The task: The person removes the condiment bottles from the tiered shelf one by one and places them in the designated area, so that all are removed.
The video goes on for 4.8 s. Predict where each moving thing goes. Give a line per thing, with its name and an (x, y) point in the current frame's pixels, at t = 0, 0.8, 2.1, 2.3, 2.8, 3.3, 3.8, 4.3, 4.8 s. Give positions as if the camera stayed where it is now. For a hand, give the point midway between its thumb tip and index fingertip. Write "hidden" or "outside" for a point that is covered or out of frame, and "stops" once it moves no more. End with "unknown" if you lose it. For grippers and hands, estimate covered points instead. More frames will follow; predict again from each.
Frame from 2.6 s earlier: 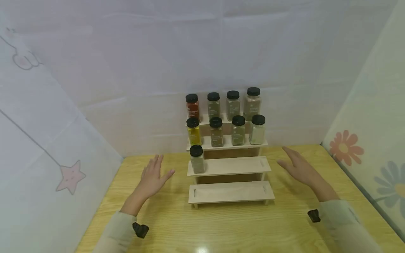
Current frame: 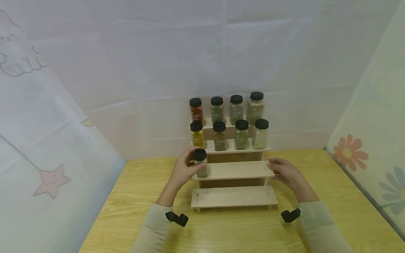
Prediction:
grey-beige spice jar with black lid: (201, 163) (186, 163) (182, 171) stops
left hand: (198, 157) (183, 157) (178, 165) (178, 166) (179, 168) (177, 166) (176, 152) (180, 141) (185, 133)

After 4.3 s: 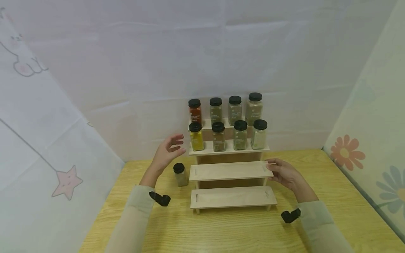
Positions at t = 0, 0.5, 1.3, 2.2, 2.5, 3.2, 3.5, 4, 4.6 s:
yellow spice jar with black lid: (196, 136) (196, 136) (197, 136) (179, 138) (172, 143) (160, 154) (157, 158) (159, 167) (161, 173)
left hand: (179, 142) (184, 133) (192, 130) (175, 132) (168, 138) (155, 148) (152, 153) (153, 161) (156, 168)

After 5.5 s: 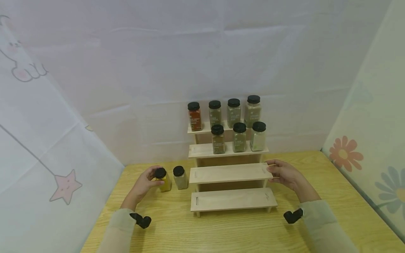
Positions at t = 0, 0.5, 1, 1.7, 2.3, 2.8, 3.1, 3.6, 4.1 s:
left hand: (158, 175) (158, 172) (168, 156) (183, 139) (198, 134) (205, 135) (208, 134) (213, 134) (213, 134)

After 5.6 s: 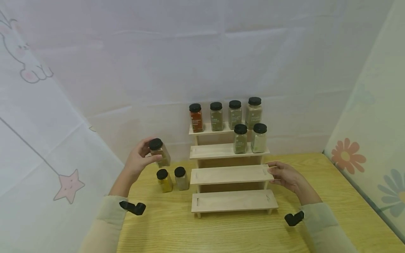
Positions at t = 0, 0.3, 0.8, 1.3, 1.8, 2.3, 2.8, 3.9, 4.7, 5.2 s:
brown spice jar with black lid: (159, 153) (150, 156) (142, 164) (142, 169) (144, 175) (147, 181) stops
left hand: (154, 148) (143, 151) (136, 158) (135, 165) (138, 171) (141, 175) (141, 177) (155, 154) (196, 138) (211, 137)

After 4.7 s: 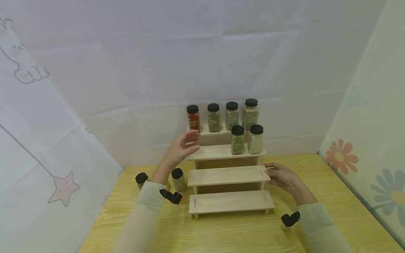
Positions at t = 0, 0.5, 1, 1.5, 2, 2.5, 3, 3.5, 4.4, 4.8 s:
green herb jar with black lid: (237, 140) (237, 140) (237, 140) (237, 140) (237, 140) (237, 140) (230, 140) (213, 145) (184, 161) (177, 170)
left hand: (194, 139) (208, 138) (222, 136) (228, 134) (231, 133) (233, 133) (225, 133) (208, 139) (179, 155) (172, 165)

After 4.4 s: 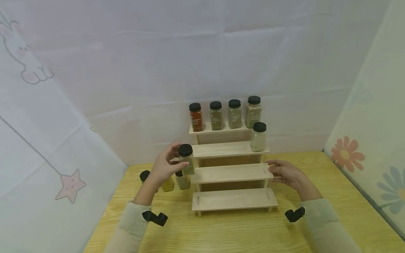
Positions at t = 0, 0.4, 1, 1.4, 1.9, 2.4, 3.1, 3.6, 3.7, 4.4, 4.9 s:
green herb jar with black lid: (187, 160) (180, 168) (176, 177) (177, 182) (179, 187) (180, 191) (182, 195) (182, 196) (182, 196) (182, 196) hidden
left hand: (182, 154) (175, 163) (170, 172) (170, 177) (172, 183) (174, 187) (175, 191) (175, 186) (175, 182) (198, 156) (215, 146)

